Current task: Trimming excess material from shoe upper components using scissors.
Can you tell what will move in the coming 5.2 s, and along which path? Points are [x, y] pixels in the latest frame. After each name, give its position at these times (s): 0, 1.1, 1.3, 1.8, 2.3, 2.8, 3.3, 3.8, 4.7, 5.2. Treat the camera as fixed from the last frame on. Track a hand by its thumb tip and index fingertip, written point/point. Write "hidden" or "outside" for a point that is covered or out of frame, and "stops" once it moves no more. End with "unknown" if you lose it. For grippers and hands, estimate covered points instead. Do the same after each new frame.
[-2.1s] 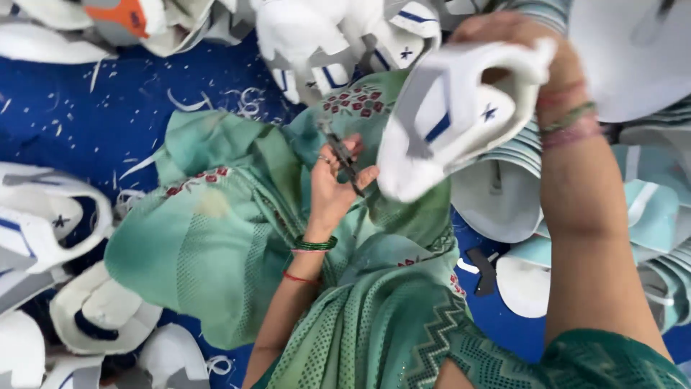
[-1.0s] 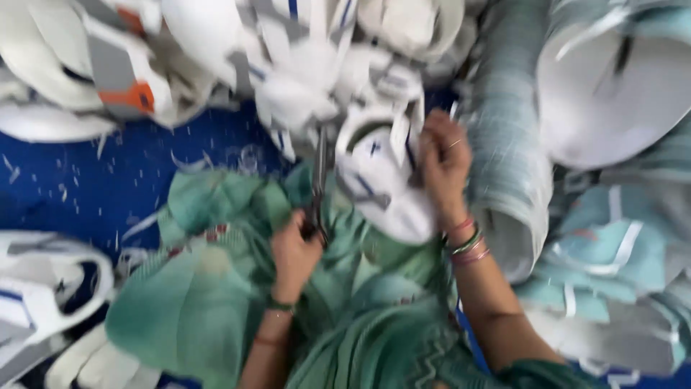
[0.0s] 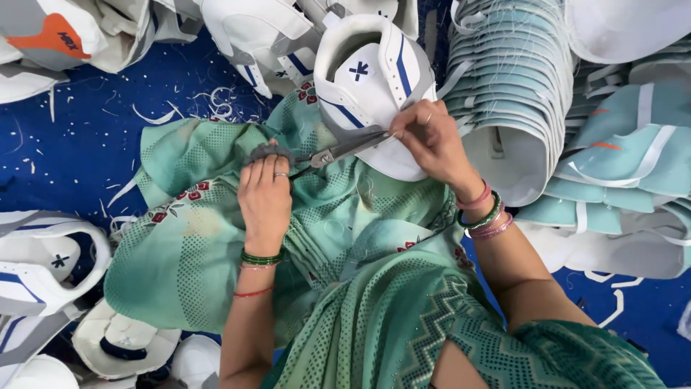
large metal scissors: [324, 158] [276, 144] [281, 138] [285, 137] [320, 107] [293, 114] [289, 133] [309, 134] [275, 112] [188, 73]
white shoe upper with blue stripes: [376, 95] [376, 102] [380, 92] [446, 86] [401, 79] [395, 70] [385, 59] [391, 64] [391, 72] [334, 66]
left hand: [281, 177]/[282, 160] [280, 180]/[267, 158] [282, 176]/[270, 162] [305, 175]/[293, 160] [353, 137]/[340, 133] [331, 143]/[309, 127] [296, 167]/[277, 142] [276, 161]/[268, 139] [313, 143]/[283, 123] [279, 101]/[264, 99]
right hand: [399, 130]/[402, 128] [438, 86]/[460, 58] [346, 133]/[341, 92] [494, 76]/[489, 42] [487, 52]/[472, 34] [396, 100]/[387, 79] [362, 93]/[357, 89] [373, 85]/[373, 86] [363, 103]/[365, 104] [424, 124]/[421, 89]

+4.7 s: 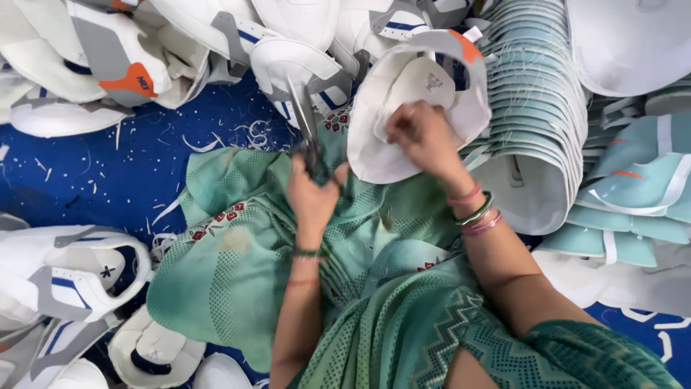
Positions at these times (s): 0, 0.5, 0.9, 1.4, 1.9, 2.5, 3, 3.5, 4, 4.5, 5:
large metal scissors: [309, 140] [241, 106] [167, 236] [283, 219] [274, 229] [264, 225] [216, 218] [221, 217] [158, 243] [119, 263] [106, 276]
white shoe upper with blue stripes: [416, 106] [366, 100] [292, 82] [264, 81] [264, 78] [272, 73] [281, 75] [273, 82] [271, 223] [238, 191] [247, 231]
left hand: [341, 168]/[315, 150] [316, 130]/[302, 128] [237, 241]/[196, 228] [268, 265]/[251, 248] [258, 274]/[239, 257] [249, 269]/[233, 259] [230, 265]/[196, 260] [238, 262]/[212, 254] [224, 276]/[228, 229] [207, 263]/[201, 254] [192, 266]/[184, 253]
right hand: [389, 133]/[391, 133] [448, 152]/[444, 120] [357, 87]/[348, 65] [336, 104]/[338, 75] [341, 109]/[341, 78] [346, 116]/[343, 90] [355, 125]/[349, 111] [351, 125]/[344, 104] [310, 184]/[298, 164] [313, 152]/[299, 143] [306, 190]/[294, 170]

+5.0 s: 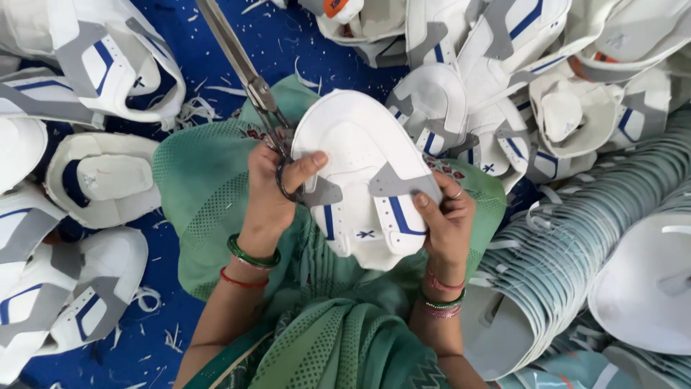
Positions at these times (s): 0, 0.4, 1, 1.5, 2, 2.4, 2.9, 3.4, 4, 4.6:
large metal scissors: [259, 95] [258, 93] [281, 101] [299, 122] [282, 105] [384, 154] [410, 163] [384, 157] [413, 171] [426, 180]
white shoe upper with blue stripes: [365, 178] [364, 174] [379, 172] [380, 185] [380, 193] [424, 157] [412, 168] [422, 158] [407, 161] [409, 158]
left hand: [322, 159]/[317, 144] [323, 156]/[315, 145] [351, 174]/[340, 160] [366, 198]/[347, 171] [351, 168]/[330, 144] [391, 190]/[382, 177] [388, 190]/[378, 181] [387, 188]/[377, 179] [374, 181]/[364, 168] [383, 187]/[374, 175]
right hand: [419, 197]/[423, 176] [419, 197]/[431, 174] [399, 197]/[429, 165] [410, 202]/[421, 188] [420, 209]/[429, 186] [427, 197]/[449, 187] [412, 196]/[432, 190] [417, 198]/[440, 183] [409, 202]/[430, 192] [408, 198]/[429, 189]

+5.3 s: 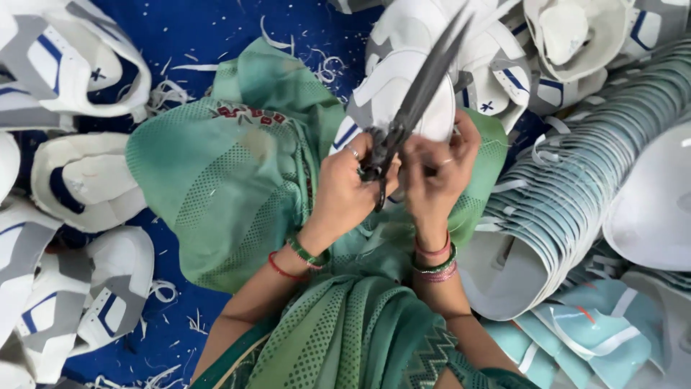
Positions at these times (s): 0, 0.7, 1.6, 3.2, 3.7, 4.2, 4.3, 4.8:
large metal scissors: [399, 128] [357, 155] [311, 52] [199, 73] [198, 69] [305, 66] [327, 49] [262, 50]
white shoe upper with blue stripes: [397, 113] [448, 121] [392, 148] outside outside outside outside [364, 4]
left hand: [396, 173]/[383, 160] [295, 159]/[303, 139] [356, 127]/[329, 85] [226, 72]/[232, 67] [224, 74]/[237, 68] [303, 90]/[281, 77] [317, 102]/[301, 93] [268, 84]/[254, 68]
right hand: [413, 145]/[414, 139] [466, 135]/[468, 138] [458, 100]/[454, 111] outside outside [437, 33]/[458, 1] [436, 24]/outside [379, 35]/[380, 18]

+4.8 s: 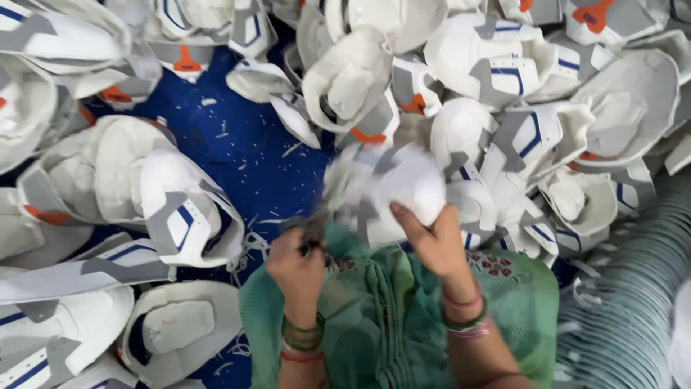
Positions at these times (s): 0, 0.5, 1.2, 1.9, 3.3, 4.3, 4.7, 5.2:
large metal scissors: [317, 221] [246, 216] [265, 207] [288, 202] [499, 279] [429, 274] [474, 308] [473, 268]
white shoe upper with blue stripes: [531, 143] [531, 143] [531, 143] [531, 143] outside [672, 328] [689, 335] outside
white shoe upper with blue stripes: hidden [437, 228] [458, 214] [435, 208] [496, 198] stops
left hand: [319, 242]/[312, 232] [282, 232]/[279, 236] [296, 230]/[291, 229] [312, 229]/[304, 231] [501, 329]/[499, 320] [451, 311]/[447, 300] [486, 344]/[481, 331] [473, 310]/[470, 294]
right hand: [398, 209]/[396, 200] [398, 68]/[394, 25] [423, 247]/[427, 228] [411, 234]/[417, 227] [677, 360]/[645, 338] [562, 328]/[542, 320] [565, 326]/[551, 318] [540, 316]/[543, 303]

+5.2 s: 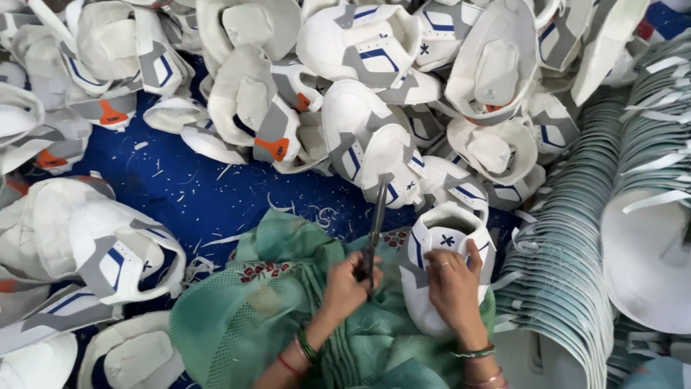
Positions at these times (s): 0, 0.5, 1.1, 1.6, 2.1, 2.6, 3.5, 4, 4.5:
large metal scissors: [374, 238] [363, 243] [360, 245] [362, 246] [359, 249] [355, 252] [381, 272] [388, 270] [391, 270]
white shoe upper with blue stripes: [446, 268] [445, 266] [441, 268] [444, 264] [443, 263] [425, 249] [437, 265] stops
left hand: [378, 277]/[376, 263] [349, 272]/[340, 263] [352, 274]/[341, 264] [353, 276]/[344, 267] [352, 277]/[342, 265] [339, 278]/[332, 255] [347, 267]/[358, 252] [353, 267]/[363, 253] [357, 260]/[370, 249]
right hand: [433, 267]/[429, 255] [424, 259]/[424, 248] [416, 260]/[417, 249] [423, 257]/[424, 247] [428, 253]/[429, 248] [463, 238]/[463, 233] [447, 271]/[446, 270] [470, 282]/[480, 284] [449, 289]/[455, 295]

